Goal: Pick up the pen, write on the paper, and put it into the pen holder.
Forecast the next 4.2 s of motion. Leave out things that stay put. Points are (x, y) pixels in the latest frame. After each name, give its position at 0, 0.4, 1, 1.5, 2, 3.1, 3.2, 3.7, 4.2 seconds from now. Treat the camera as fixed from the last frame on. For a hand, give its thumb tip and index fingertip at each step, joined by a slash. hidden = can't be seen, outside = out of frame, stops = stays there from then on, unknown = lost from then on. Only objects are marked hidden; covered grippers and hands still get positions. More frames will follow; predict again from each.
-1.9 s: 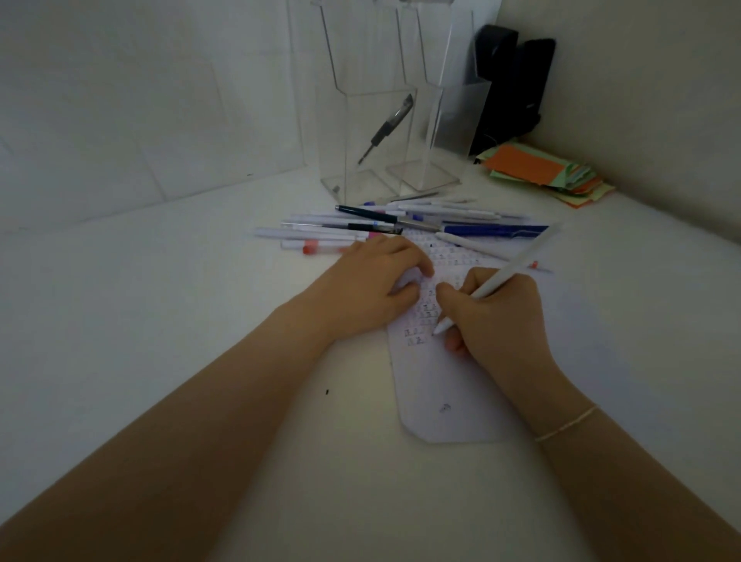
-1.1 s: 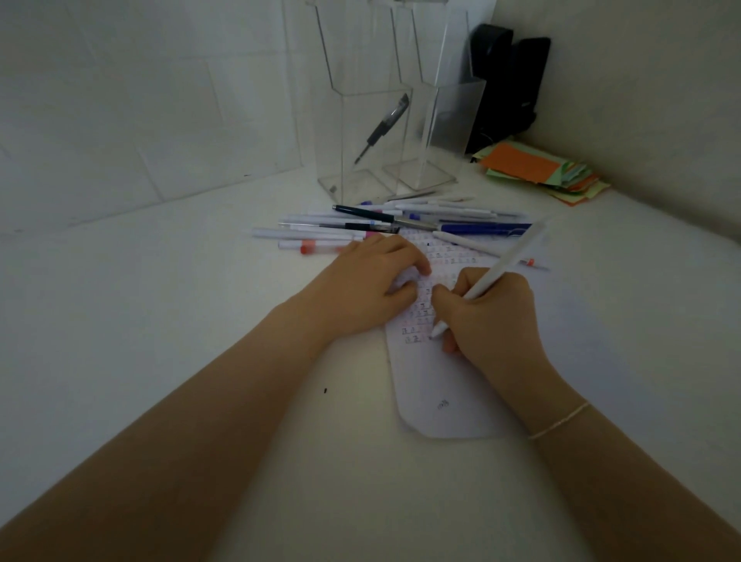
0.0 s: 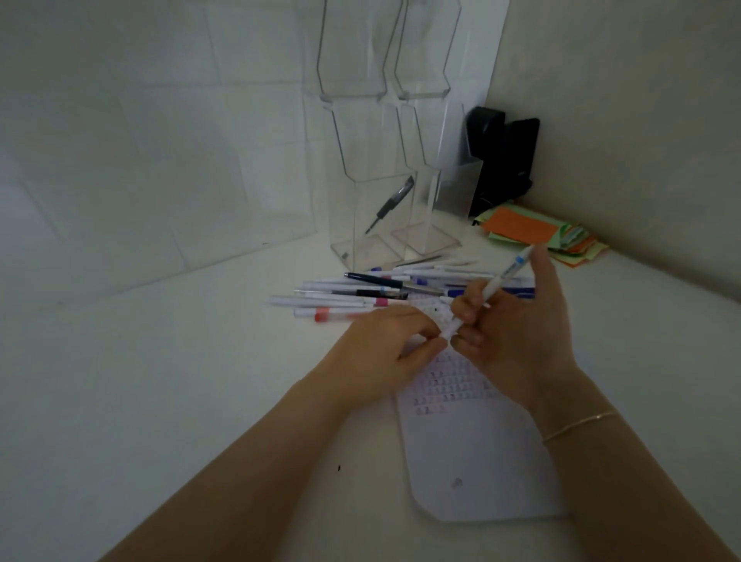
white click pen with blue mark: (489, 291) (478, 280) (457, 143) (430, 206) stops
white click pen with orange mark: (494, 316) (494, 316) (494, 316) (494, 316) (466, 305) (452, 267) (448, 258) (439, 257) (510, 303)
left hand: (444, 337)/(437, 337) (436, 334)/(431, 335) (404, 307)/(387, 279) (402, 309)/(396, 282) (400, 312)/(405, 308) (426, 307)/(428, 266) (417, 293)/(420, 261) (418, 293)/(428, 304) (423, 324)/(431, 312)
right hand: (539, 246)/(483, 302) (509, 233)/(457, 291) (464, 107)/(468, 108) (460, 139)/(453, 150) (462, 303)/(465, 300) (414, 260)/(410, 287) (404, 252)/(420, 266) (436, 211)/(443, 225) (454, 298)/(453, 311)

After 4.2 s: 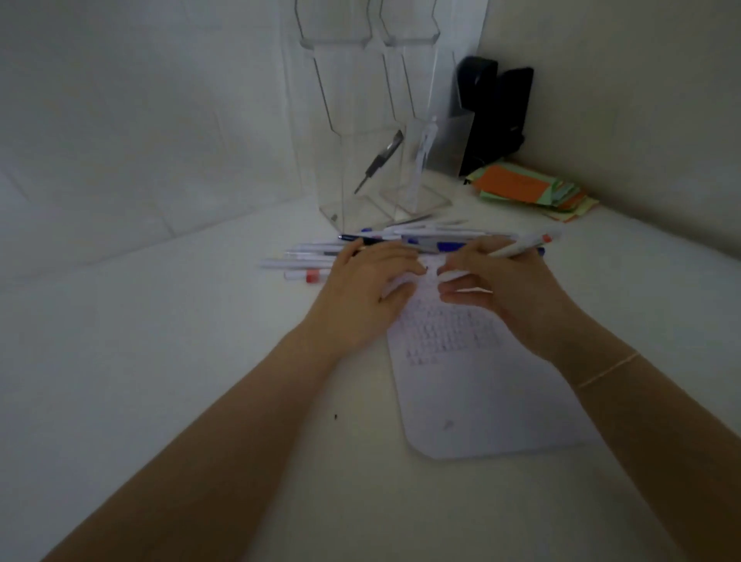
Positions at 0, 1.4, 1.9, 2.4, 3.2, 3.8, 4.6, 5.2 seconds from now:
white click pen with orange mark: (500, 255) (507, 300) (508, 298) (476, 217) (450, 197) (431, 135) (426, 162) (426, 162)
translucent red gel pen: (321, 278) (321, 278) (321, 278) (321, 278) (321, 278) (382, 275) (384, 275) (408, 264)
left hand: (414, 279)/(423, 269) (439, 317)/(430, 290) (438, 314)/(430, 290) (438, 284)/(445, 285) (414, 251)/(421, 244) (376, 266)/(376, 260) (375, 277)/(384, 262) (402, 260)/(408, 243)
right hand: (444, 252)/(444, 265) (450, 309)/(457, 332) (454, 305)/(465, 326) (422, 225)/(433, 254) (490, 105)/(458, 159) (431, 84)/(440, 89) (405, 279)/(394, 269) (416, 254)/(407, 252)

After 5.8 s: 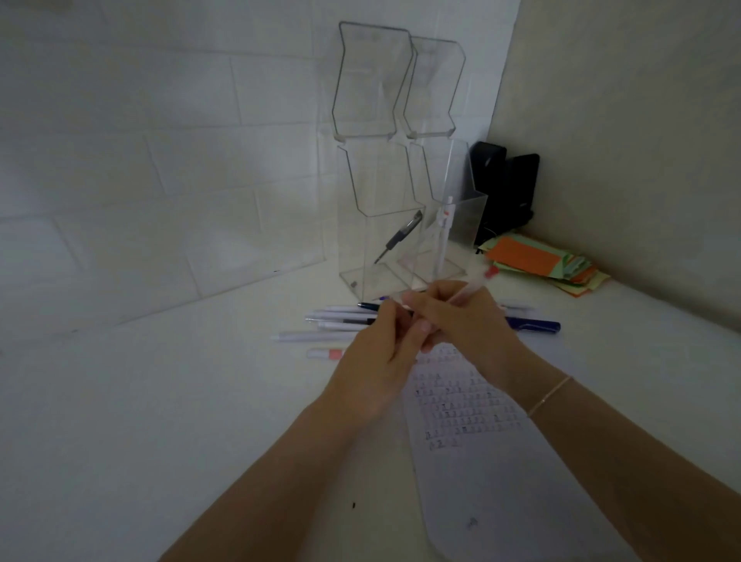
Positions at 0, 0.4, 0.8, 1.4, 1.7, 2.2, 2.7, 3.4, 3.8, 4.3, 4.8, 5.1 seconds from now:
translucent red gel pen: (459, 297) (468, 299) (518, 328) (539, 381) (529, 385) (528, 381) (526, 379) (501, 354) (500, 356) (487, 352) (468, 343) (471, 342)
left hand: (426, 318)/(422, 329) (434, 320)/(420, 353) (420, 323)/(392, 354) (451, 380)/(404, 384) (450, 379)/(405, 385) (451, 380)/(406, 386) (450, 380)/(405, 386) (431, 360)/(438, 351) (430, 360)/(437, 355) (434, 358)/(442, 372) (418, 331)/(419, 367) (421, 340)/(431, 358)
right hand: (405, 294)/(411, 314) (412, 297)/(403, 317) (449, 323)/(448, 334) (481, 392)/(490, 418) (473, 392)/(481, 416) (476, 391)/(486, 413) (480, 387)/(490, 411) (476, 321)/(458, 346) (474, 319)/(458, 348) (432, 323)/(436, 348) (483, 301)/(465, 337) (483, 303)/(468, 340)

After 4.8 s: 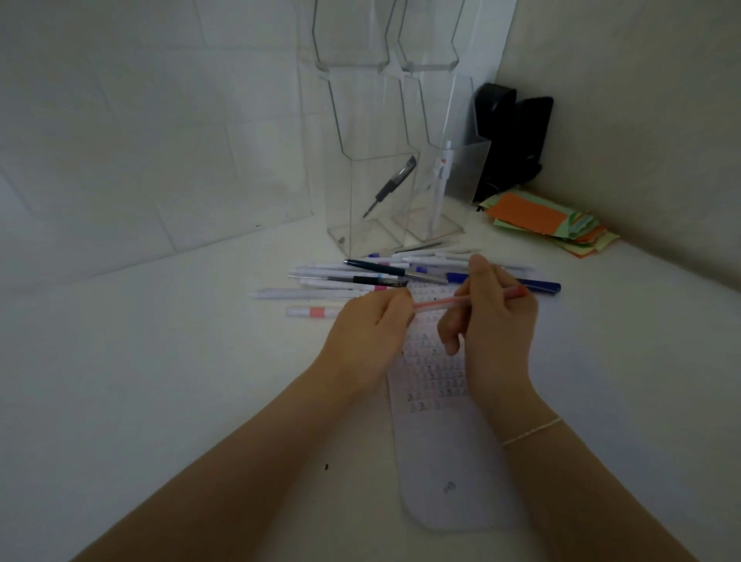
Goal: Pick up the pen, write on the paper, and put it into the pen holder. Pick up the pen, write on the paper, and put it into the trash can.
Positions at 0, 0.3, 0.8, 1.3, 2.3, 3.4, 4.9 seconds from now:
translucent red gel pen: (457, 301) (458, 303) (392, 286) (403, 96) (375, 194) stops
white pen with salmon band: (326, 312) (326, 312) (326, 312) (371, 312) (364, 252) (429, 248) (532, 352)
left hand: (405, 288)/(403, 327) (407, 298)/(417, 317) (408, 278)/(398, 279) (385, 315)/(386, 308) (341, 235)/(347, 241) (403, 268)/(408, 294) (440, 357)/(388, 346)
right hand: (477, 256)/(456, 295) (477, 259)/(459, 299) (410, 318)/(405, 300) (412, 52)/(420, 0) (383, 293)/(371, 292) (405, 218)/(399, 250) (480, 347)/(486, 369)

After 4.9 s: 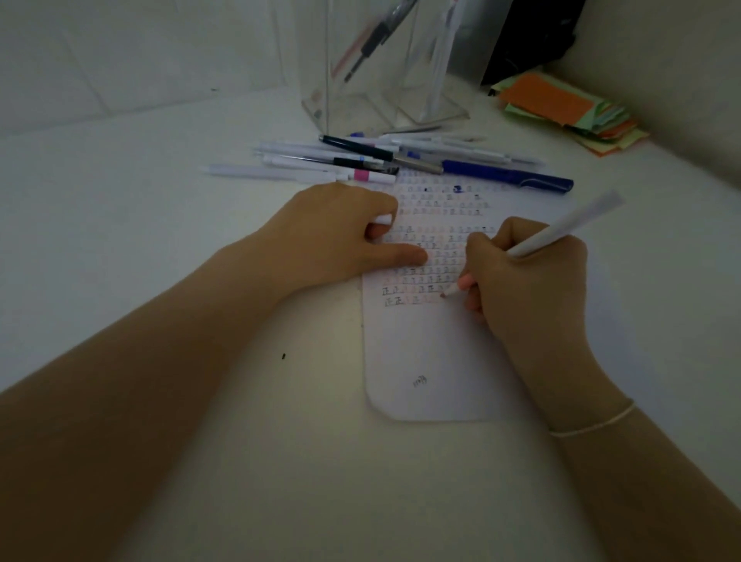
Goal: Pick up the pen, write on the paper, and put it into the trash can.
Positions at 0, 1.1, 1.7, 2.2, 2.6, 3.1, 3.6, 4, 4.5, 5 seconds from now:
white pen with salmon band: (535, 243) (536, 244) (503, 230) (503, 224) outside outside hidden hidden hidden hidden
white pen with magenta band: (329, 170) (329, 170) (329, 170) (329, 170) (329, 170) (329, 170) (329, 170) (329, 170) (378, 182) (374, 122)
left hand: (425, 251)/(365, 236) (422, 231)/(404, 248) (442, 197)/(428, 249) (449, 160)/(445, 237) outside outside outside (447, 161)/(484, 161) (354, 175)/(364, 169) (335, 62)/(325, 26)
right hand: (473, 240)/(476, 266) (501, 198)/(490, 220) (504, 181)/(462, 218) (491, 173)/(462, 209) outside outside outside (615, 145)/(574, 107) (414, 187)/(399, 170) (437, 181)/(434, 149)

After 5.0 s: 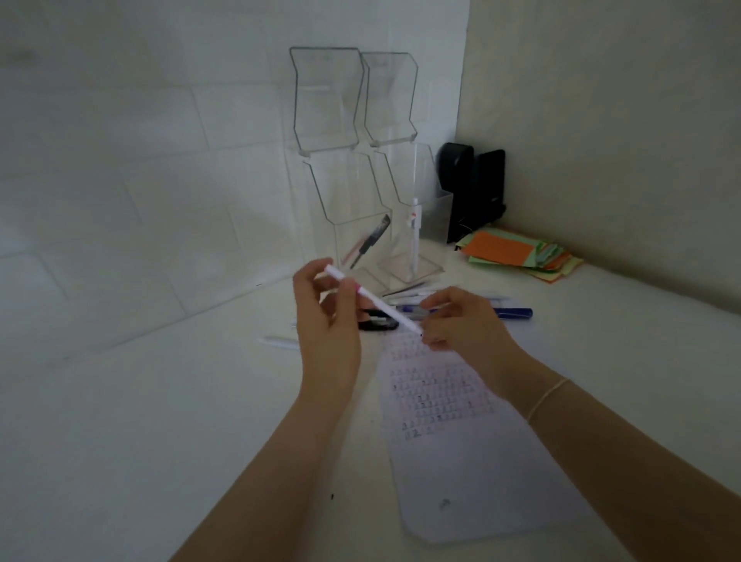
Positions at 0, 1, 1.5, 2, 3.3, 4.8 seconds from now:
white pen with magenta band: (374, 300) (501, 338) (501, 370) (495, 368) (515, 368) outside
left hand: (346, 280)/(338, 264) (417, 328)/(413, 356) (431, 357)/(406, 373) (431, 356)/(406, 371) (464, 384)/(460, 364) outside
right hand: (425, 332)/(418, 311) (427, 352)/(441, 362) (451, 376)/(467, 399) (450, 378)/(464, 400) (482, 339)/(482, 361) outside

